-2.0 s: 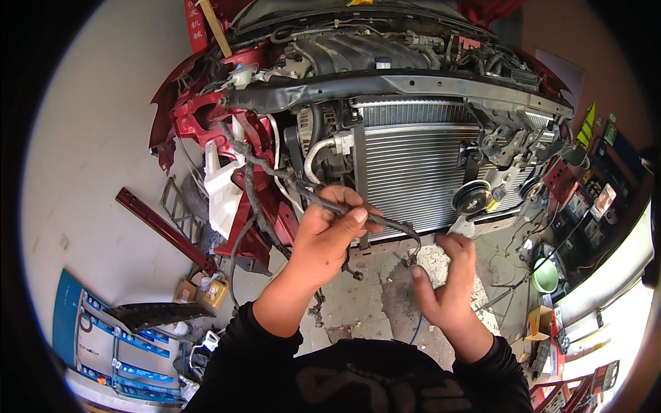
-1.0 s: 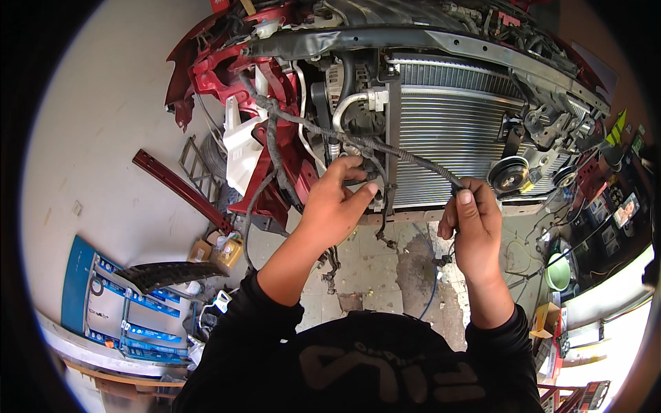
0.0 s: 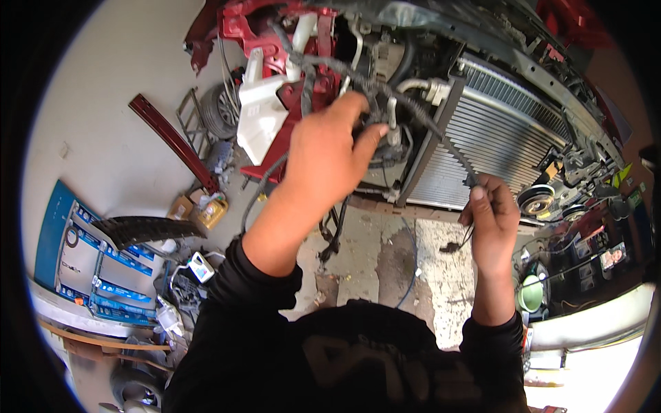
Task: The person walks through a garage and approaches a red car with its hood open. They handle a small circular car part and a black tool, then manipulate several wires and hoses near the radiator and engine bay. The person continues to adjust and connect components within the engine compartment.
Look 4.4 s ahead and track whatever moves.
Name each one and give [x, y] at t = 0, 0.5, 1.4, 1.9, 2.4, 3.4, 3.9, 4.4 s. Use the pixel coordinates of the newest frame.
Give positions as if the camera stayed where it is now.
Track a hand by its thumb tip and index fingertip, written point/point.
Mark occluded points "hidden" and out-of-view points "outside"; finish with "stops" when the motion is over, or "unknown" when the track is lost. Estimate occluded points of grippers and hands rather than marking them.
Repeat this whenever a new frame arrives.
black wiring harness: [376, 87] [387, 87] [406, 130] [368, 183] [339, 187] [332, 165] [312, 186] [292, 222]
left hand: [384, 127]/[362, 113] [373, 137]/[366, 121] [407, 169]/[395, 147] [404, 212]/[402, 179] [378, 283]/[398, 232] [387, 170]/[388, 171] [382, 169]/[382, 170] [380, 170]/[380, 169]
right hand: [477, 188]/[473, 180] [495, 179]/[487, 170] [420, 221]/[396, 217] [394, 238]/[394, 239] [411, 210]/[412, 218] [431, 149]/[429, 139] [438, 190]/[439, 177] [414, 333]/[418, 330]

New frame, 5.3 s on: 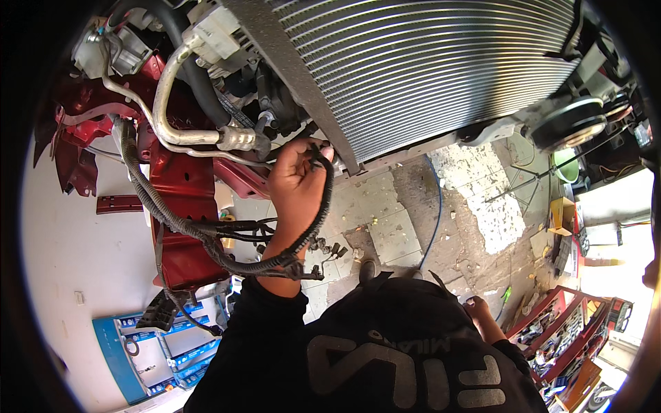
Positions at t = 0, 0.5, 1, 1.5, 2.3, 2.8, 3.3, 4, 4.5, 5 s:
black wiring harness: [246, 268] [231, 222] [226, 226] [219, 221] [231, 214] [231, 214] [231, 214] [231, 214] hidden hidden
left hand: [330, 151]/[322, 145] [329, 144]/[319, 142] [326, 146]/[316, 147] [298, 163]/[300, 155] [314, 239]/[320, 238] [383, 301]/[380, 283] [431, 253]/[426, 246] [565, 210]/[559, 201] [573, 177]/[566, 171] [546, 136]/[538, 134]
right hand: [464, 304]/[468, 302] [468, 310]/[471, 308] [463, 313]/[467, 312] [462, 315]/[467, 313] [446, 352]/[448, 353] [479, 358]/[477, 360] [507, 349]/[503, 352] [564, 286]/[564, 286] [589, 247]/[588, 247] [595, 186]/[595, 186]

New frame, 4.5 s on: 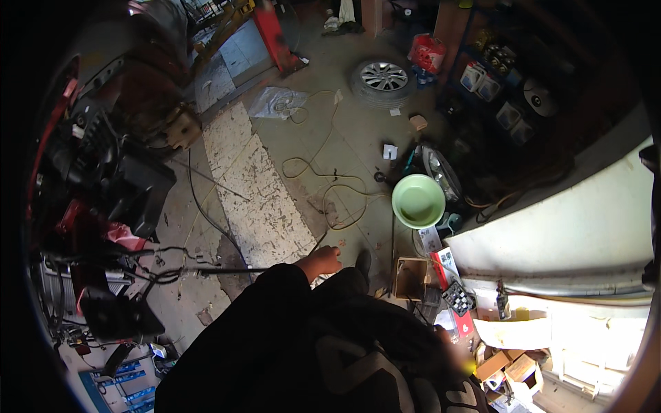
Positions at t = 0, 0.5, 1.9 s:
left hand: [340, 265]/[337, 254] [319, 206]/[313, 205] [303, 25]/[299, 28]
right hand: [425, 331]/[430, 327] [433, 246]/[438, 243] [386, 66]/[391, 72]

